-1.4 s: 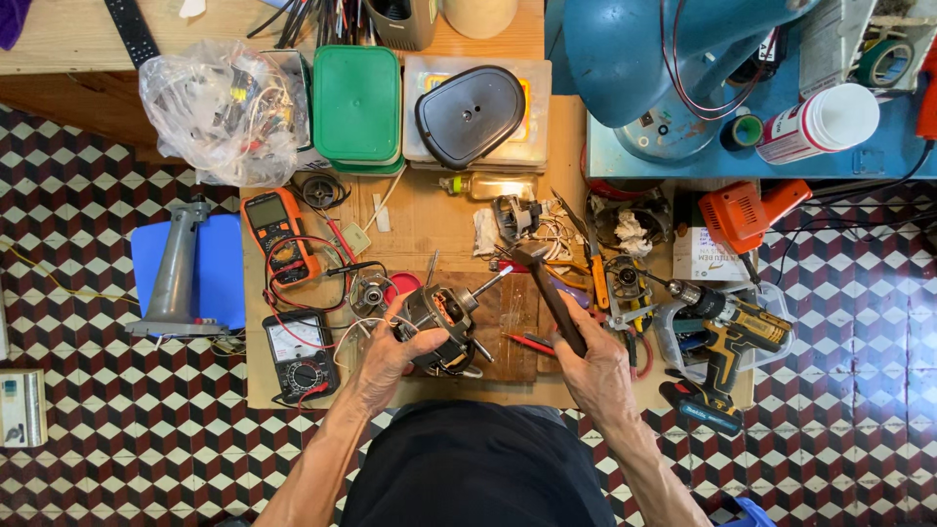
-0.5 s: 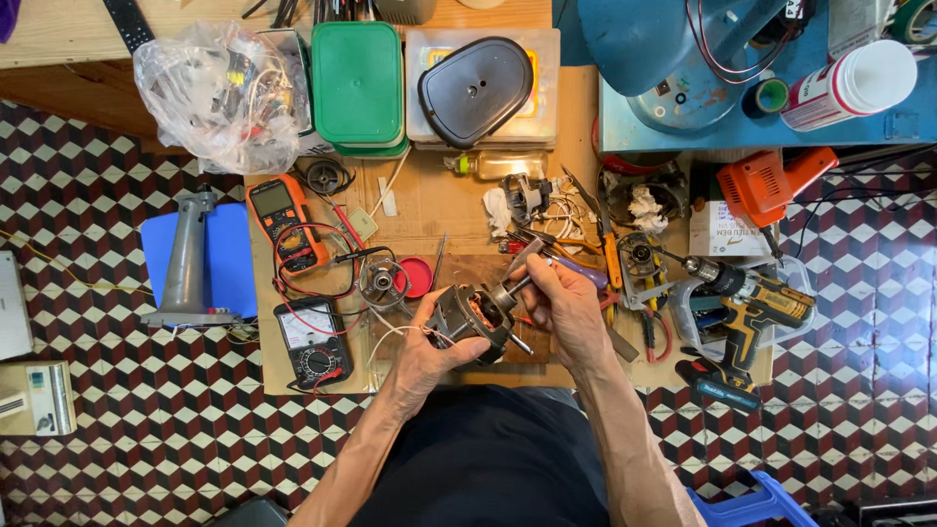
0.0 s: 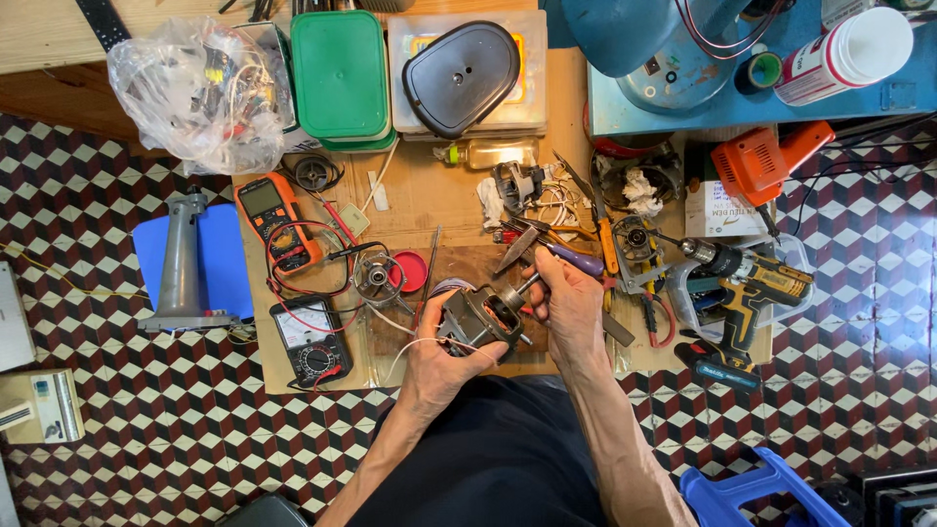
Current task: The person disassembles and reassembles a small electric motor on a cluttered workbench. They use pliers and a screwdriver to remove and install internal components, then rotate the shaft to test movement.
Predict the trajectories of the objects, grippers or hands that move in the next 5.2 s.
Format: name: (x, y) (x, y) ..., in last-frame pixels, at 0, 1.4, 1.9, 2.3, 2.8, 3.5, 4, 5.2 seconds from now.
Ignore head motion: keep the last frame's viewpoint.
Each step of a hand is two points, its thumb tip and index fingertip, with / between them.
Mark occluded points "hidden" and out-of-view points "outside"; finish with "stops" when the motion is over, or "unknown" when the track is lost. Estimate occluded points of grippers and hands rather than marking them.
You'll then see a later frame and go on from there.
small electric motor with shaft: (480, 321) (484, 324) (448, 328) (408, 330) (424, 335) (478, 308) (509, 278) (505, 249)
left hand: (504, 353)/(466, 292) (515, 352)/(471, 283) (453, 336)/(438, 303) (381, 319)/(395, 312) (386, 327)/(423, 313) (404, 284)/(504, 272) (460, 198)/(532, 233) (453, 259)/(481, 220)
right hand: (544, 255)/(531, 274) (553, 253)/(540, 269) (567, 295)/(580, 274) (583, 274)/(588, 262) (584, 270)/(593, 246) (530, 355)/(532, 241) (497, 325)/(533, 229) (493, 284)/(529, 200)

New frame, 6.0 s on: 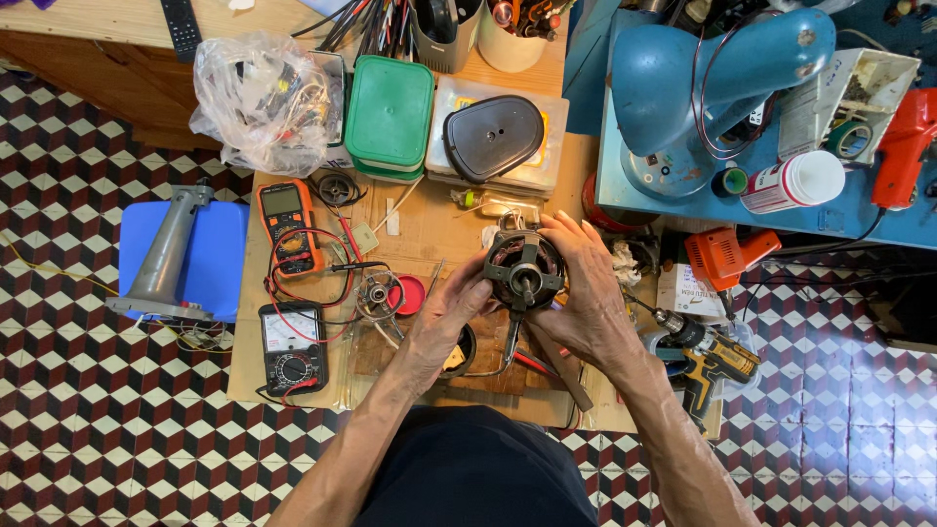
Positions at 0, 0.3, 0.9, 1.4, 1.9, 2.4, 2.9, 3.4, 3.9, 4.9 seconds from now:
left hand: (483, 287)/(495, 256) (483, 292)/(491, 259) (494, 305)/(493, 263) (496, 305)/(491, 262) (497, 301)/(491, 249) (498, 298)/(493, 248) (497, 297)/(491, 249) (495, 295)/(490, 252) (496, 296)/(490, 251) (508, 304)/(501, 249)

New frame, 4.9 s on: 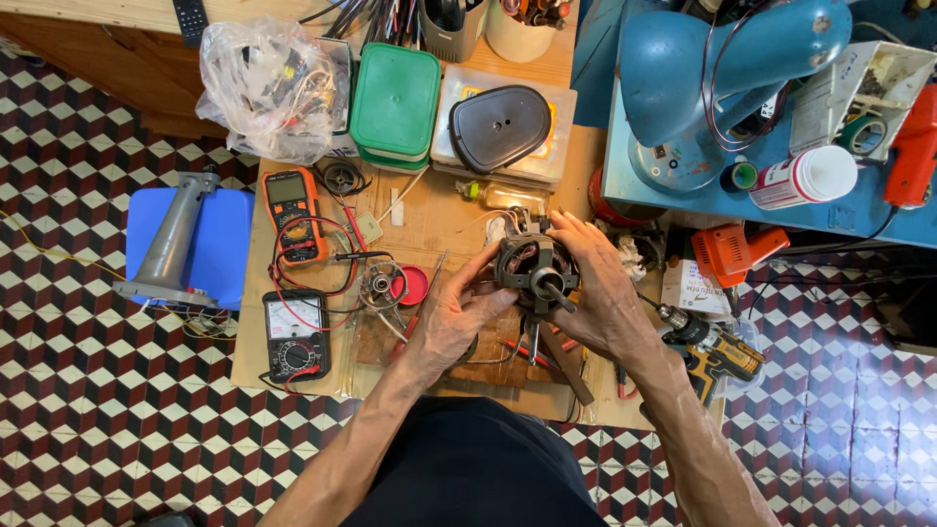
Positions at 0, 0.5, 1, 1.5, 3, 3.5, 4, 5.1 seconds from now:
small electric motor with shaft: (534, 271) (542, 284) (549, 290) (531, 291) (576, 259) (579, 251) (579, 247) (582, 234)
left hand: (510, 297)/(504, 242) (522, 302)/(514, 249) (513, 298)/(504, 257) (478, 265)/(535, 302) (533, 220)/(590, 244) (504, 245)/(527, 251) (516, 264)/(526, 236) (507, 254)/(527, 226)
right hand: (534, 306)/(553, 230) (535, 325)/(569, 248) (526, 327)/(582, 256) (510, 324)/(567, 260) (553, 293)/(619, 221) (549, 286)/(629, 224) (549, 271)/(634, 222) (544, 264)/(630, 203)

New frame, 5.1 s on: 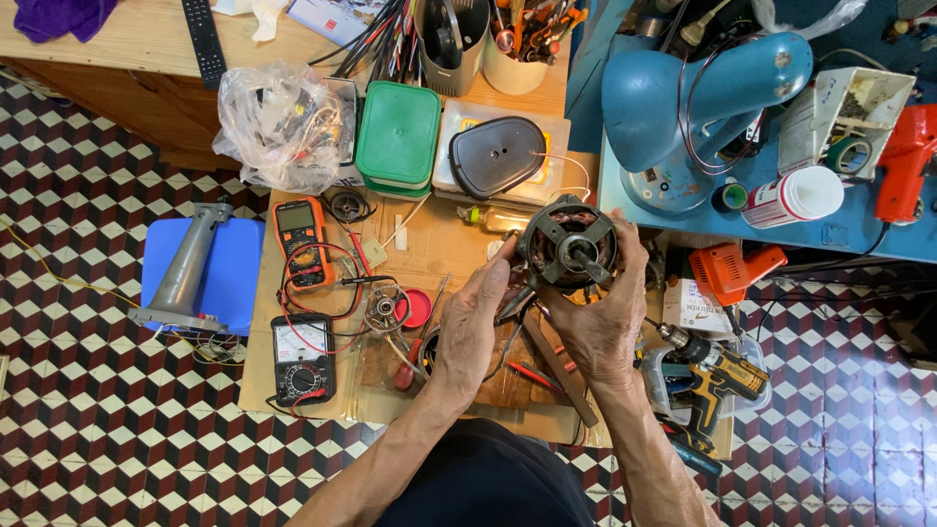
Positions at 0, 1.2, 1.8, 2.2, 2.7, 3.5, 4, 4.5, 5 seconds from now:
small electric motor with shaft: (570, 247) (555, 251) (554, 251) (547, 256) (523, 286) (535, 304) (507, 298) (517, 301) (528, 292)
left hand: (498, 267)/(519, 241) (485, 276)/(504, 248) (482, 278)/(502, 250) (474, 285)/(495, 258) (470, 273)/(501, 287) (501, 283)/(543, 293) (466, 280)/(511, 285) (485, 294)/(515, 281) (523, 315)/(489, 278)
right hand: (536, 277)/(614, 216) (526, 280)/(598, 217) (524, 282)/(596, 217) (526, 287)/(588, 220) (510, 314)/(554, 252) (523, 333)/(574, 272) (593, 339)/(586, 322) (523, 332)/(558, 271) (525, 331)/(574, 269)

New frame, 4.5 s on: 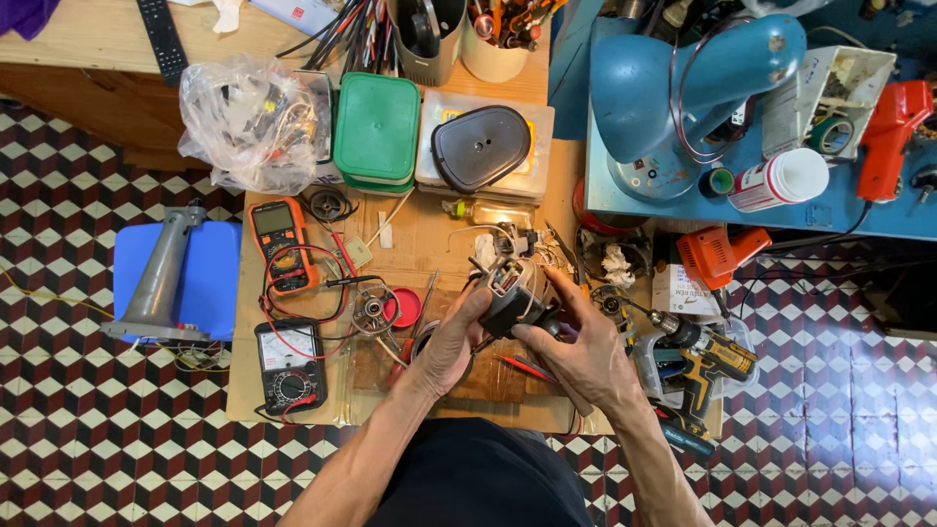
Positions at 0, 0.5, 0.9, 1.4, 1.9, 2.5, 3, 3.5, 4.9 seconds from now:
small electric motor with shaft: (511, 300) (521, 290) (511, 292) (498, 298) (474, 284) (485, 287) stops
hammer with dark wooden handle: (550, 366) (550, 366) (550, 366) (550, 366) (532, 327) (547, 312) (537, 311) (548, 314) (555, 310)
left hand: (479, 296)/(507, 279) (517, 315)/(480, 276) (520, 320)/(491, 270) (506, 318)/(494, 283) (491, 312)/(459, 266) (516, 304)/(475, 259) (514, 308)/(474, 262) (512, 305)/(477, 269) (510, 310)/(487, 278)
right hand: (518, 333)/(550, 268) (520, 330)/(566, 264) (511, 329)/(555, 257) (569, 311)/(565, 265) (522, 333)/(533, 315) (532, 318)/(548, 283) (532, 324)/(543, 289) (539, 320)/(554, 289) (546, 322)/(557, 291)

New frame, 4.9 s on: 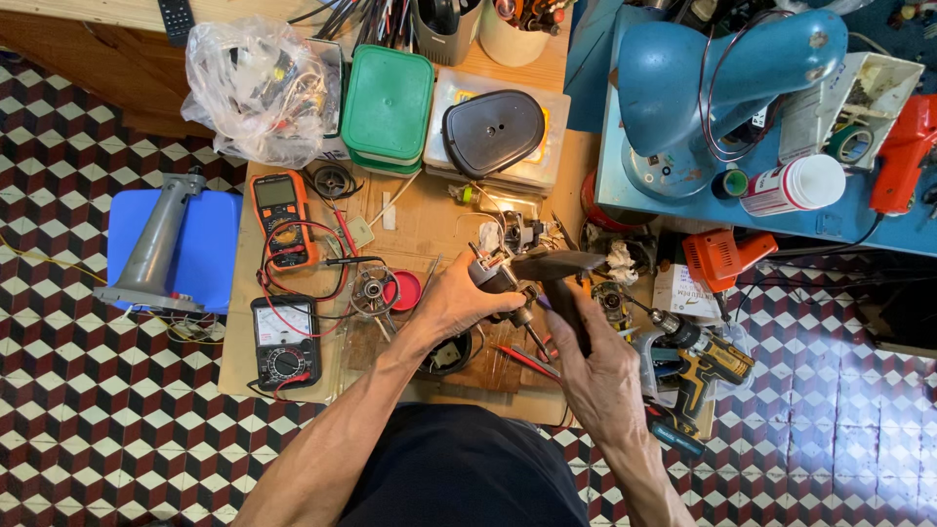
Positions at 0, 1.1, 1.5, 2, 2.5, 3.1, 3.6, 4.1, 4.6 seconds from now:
small electric motor with shaft: (496, 281) (499, 279) (486, 277) (497, 276) (525, 279) (510, 275) (492, 265) stops
hammer with dark wooden handle: (567, 307) (548, 313) (559, 310) (551, 343) (550, 362) stops
left hand: (518, 304)/(495, 270) (523, 307)/(494, 267) (511, 299)/(482, 265) (465, 247)/(505, 262) (490, 238)/(540, 260) (464, 237)/(518, 262) (458, 243)/(485, 241) (461, 242)/(477, 234) (475, 248)/(479, 228)
right hand: (556, 319)/(568, 288) (541, 320)/(554, 287) (551, 320)/(561, 287) (541, 348)/(550, 322) (574, 314)/(582, 288) (531, 310)/(537, 292) (541, 298)/(560, 310) (542, 307)/(563, 321) (560, 301)/(560, 349)

